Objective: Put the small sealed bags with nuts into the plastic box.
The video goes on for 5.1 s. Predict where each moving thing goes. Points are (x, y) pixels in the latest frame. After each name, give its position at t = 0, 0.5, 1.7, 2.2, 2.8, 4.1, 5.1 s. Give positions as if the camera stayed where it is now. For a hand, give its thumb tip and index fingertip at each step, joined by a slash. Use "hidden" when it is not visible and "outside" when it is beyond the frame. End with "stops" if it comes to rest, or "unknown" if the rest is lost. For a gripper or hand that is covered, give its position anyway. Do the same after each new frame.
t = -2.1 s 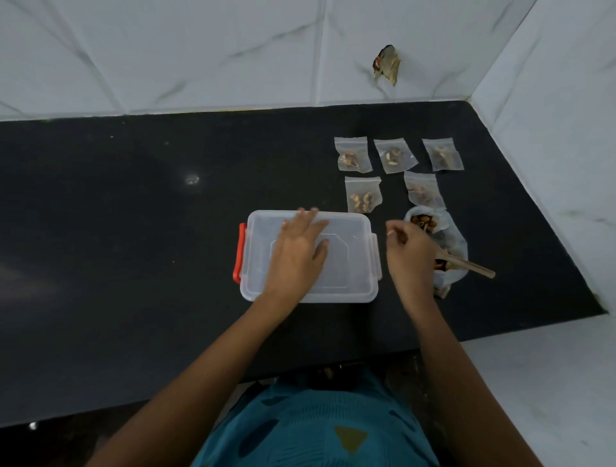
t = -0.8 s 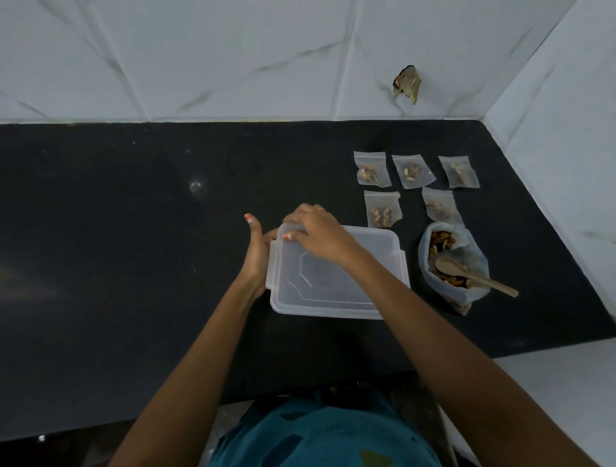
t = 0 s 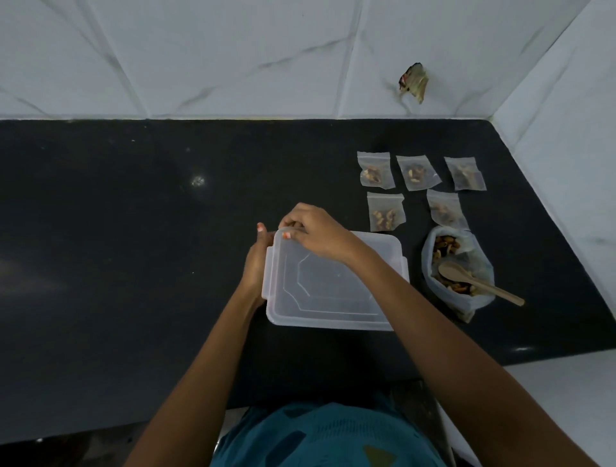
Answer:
clear plastic lid: (335, 279) (337, 278) (305, 192) (303, 201) stops
small zip bag of nuts: (386, 212) (386, 212) (386, 212) (386, 212) (386, 212) (394, 203) (312, 273)
small zip bag of nuts: (446, 209) (446, 209) (446, 209) (446, 209) (445, 209) (444, 205) (356, 276)
left hand: (264, 221)/(295, 240) (281, 266)/(266, 251) (257, 184)/(254, 192) (259, 193)/(246, 180) (377, 199)/(369, 198) (396, 204)/(380, 199) (314, 268)/(296, 245)
right hand: (282, 230)/(278, 225) (400, 263)/(413, 240) (349, 187)/(353, 189) (342, 198)/(352, 195) (440, 197)/(442, 194) (441, 204)/(447, 203) (357, 270)/(356, 259)

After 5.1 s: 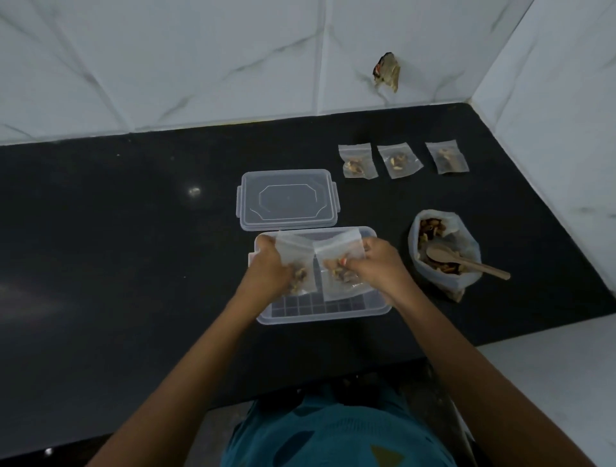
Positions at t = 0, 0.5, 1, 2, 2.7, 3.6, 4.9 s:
small zip bag of nuts: (296, 265) (302, 278) (305, 285) (300, 294) (300, 294) (300, 294) hidden
small zip bag of nuts: (342, 265) (334, 279) (333, 287) (337, 289) (337, 289) (337, 289) hidden
small zip bag of nuts: (357, 162) (357, 162) (357, 162) (358, 161) (356, 165) (310, 236) (304, 281)
small zip bag of nuts: (399, 161) (399, 161) (399, 161) (397, 160) (394, 163) (365, 231) (336, 282)
left hand: (298, 260)/(279, 240) (296, 275)/(281, 244) (286, 270)/(284, 264) (360, 160)/(345, 157) (363, 155)/(343, 149) (311, 227)/(299, 216) (299, 267)/(292, 256)
right hand: (341, 258)/(340, 248) (337, 266)/(344, 276) (357, 260)/(355, 261) (400, 158)/(402, 155) (393, 157)/(407, 155) (364, 227)/(371, 214) (360, 264)/(356, 266)

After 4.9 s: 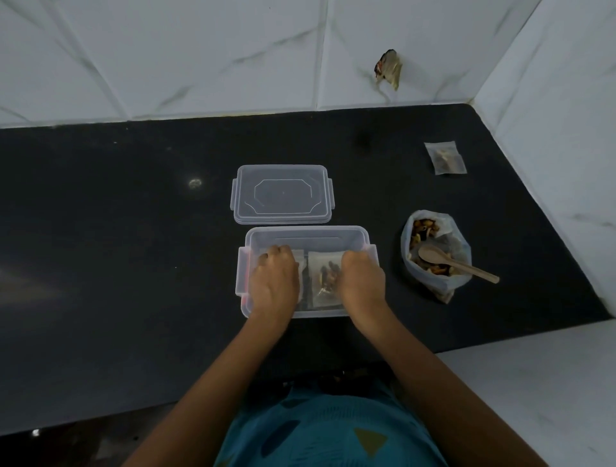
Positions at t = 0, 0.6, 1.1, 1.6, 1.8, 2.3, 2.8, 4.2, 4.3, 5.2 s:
small zip bag of nuts: (295, 276) (278, 284) stops
small zip bag of nuts: (446, 158) (446, 158) (445, 156) (442, 155) (444, 154) (414, 169) (345, 245) (309, 280) stops
left hand: (290, 262)/(283, 251) (365, 227)/(366, 218) (366, 232)/(368, 228) (365, 232)/(366, 229) (366, 233)/(367, 230) (367, 230)/(369, 226) (309, 220)/(323, 230) (294, 252)/(293, 250) (286, 234)/(288, 233) (243, 200)/(243, 189)
right hand: (350, 262)/(346, 264) (415, 206)/(412, 202) (450, 160)/(460, 161) (441, 154)/(446, 156) (440, 149)/(447, 152) (417, 168)/(417, 169) (346, 245)/(344, 239) (316, 266)/(318, 258) (314, 248)/(315, 242) (320, 192)/(329, 191)

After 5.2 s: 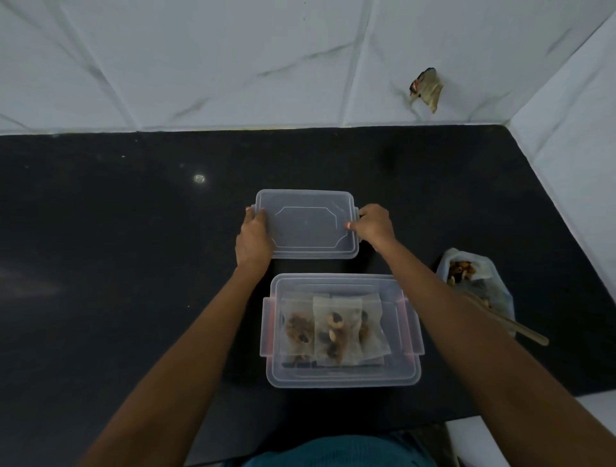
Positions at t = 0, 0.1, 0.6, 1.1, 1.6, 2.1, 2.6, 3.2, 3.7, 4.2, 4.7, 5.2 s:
clear plastic lid: (306, 224) (308, 224) (324, 217) (340, 317) (343, 330) (342, 324) (343, 317) (345, 327) stops
left hand: (263, 231)/(263, 217) (258, 226)/(261, 211) (255, 215)/(253, 193) (271, 319)/(267, 288) (278, 336)/(264, 300) (281, 279)/(280, 274) (282, 274)/(277, 269) (277, 352)/(268, 351) (314, 330)/(298, 290) (334, 312)/(318, 268) (405, 309)/(398, 265) (409, 310)/(400, 266)
right hand: (346, 224)/(355, 221) (350, 223)/(356, 220) (383, 215)/(391, 198) (406, 309)/(408, 285) (409, 326)/(417, 300) (399, 288)/(402, 283) (396, 276)/(399, 269) (409, 354)/(411, 341) (409, 317)/(429, 287) (376, 303)/(389, 266) (409, 302)/(397, 302) (415, 301)/(412, 300)

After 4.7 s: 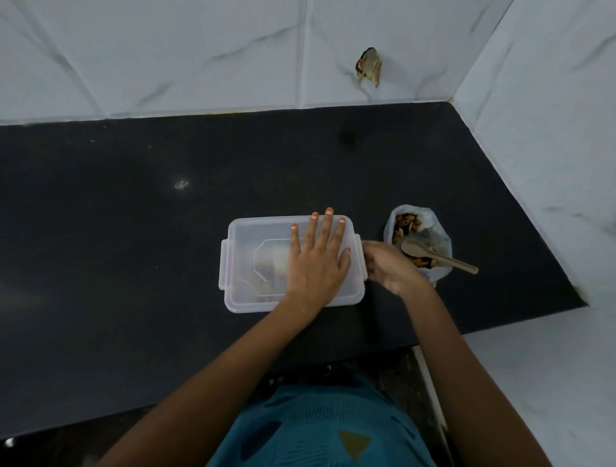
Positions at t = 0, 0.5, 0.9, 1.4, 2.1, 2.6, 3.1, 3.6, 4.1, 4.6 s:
clear plastic lid: (293, 263) (293, 263) (293, 263) (293, 263) (293, 263) (293, 263) (293, 260) (290, 246) (283, 162) (275, 149)
clear plastic box with red latches: (293, 267) (293, 267) (293, 267) (293, 267) (293, 267) (293, 267) (294, 265) (292, 252) (284, 168) (276, 156)
left hand: (348, 246)/(340, 208) (352, 247)/(342, 210) (352, 247)/(341, 211) (271, 226)/(264, 205) (214, 250)/(222, 242) (233, 252)/(227, 227) (236, 261)/(226, 242) (231, 234)/(225, 217) (241, 116)/(249, 110) (258, 108)/(265, 101)
right hand: (355, 244)/(345, 246) (357, 238)/(356, 240) (353, 237)/(352, 245) (323, 229)/(331, 206) (241, 251)/(256, 213) (241, 249)/(256, 213) (343, 238)/(353, 209) (344, 243)/(354, 236) (316, 188)/(323, 186) (287, 178)/(295, 184)

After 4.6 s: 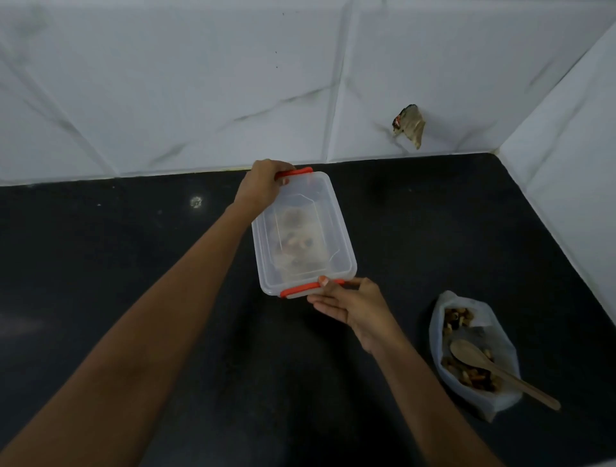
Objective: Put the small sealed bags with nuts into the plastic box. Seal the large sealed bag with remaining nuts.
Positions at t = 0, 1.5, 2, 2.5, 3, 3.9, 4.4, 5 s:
wooden spoon: (501, 373) (503, 375) (513, 368) (463, 273) (402, 227) (386, 234) stops
large plastic bag of mixed nuts: (475, 353) (473, 355) (470, 351) (465, 349) (456, 356) (458, 352) (465, 349) (462, 345)
left hand: (282, 179)/(290, 168) (445, 340)/(446, 321) (441, 344)/(443, 325) (437, 343)/(437, 323) (433, 340)/(433, 324) (432, 341)/(434, 324) (437, 329)/(441, 322) (456, 298)/(454, 293)
right hand: (317, 279)/(324, 275) (527, 376)/(526, 365) (533, 379)/(533, 376) (482, 287)/(480, 283) (407, 236)/(408, 235) (402, 247)/(410, 249) (476, 324)/(483, 327) (493, 390)/(488, 391)

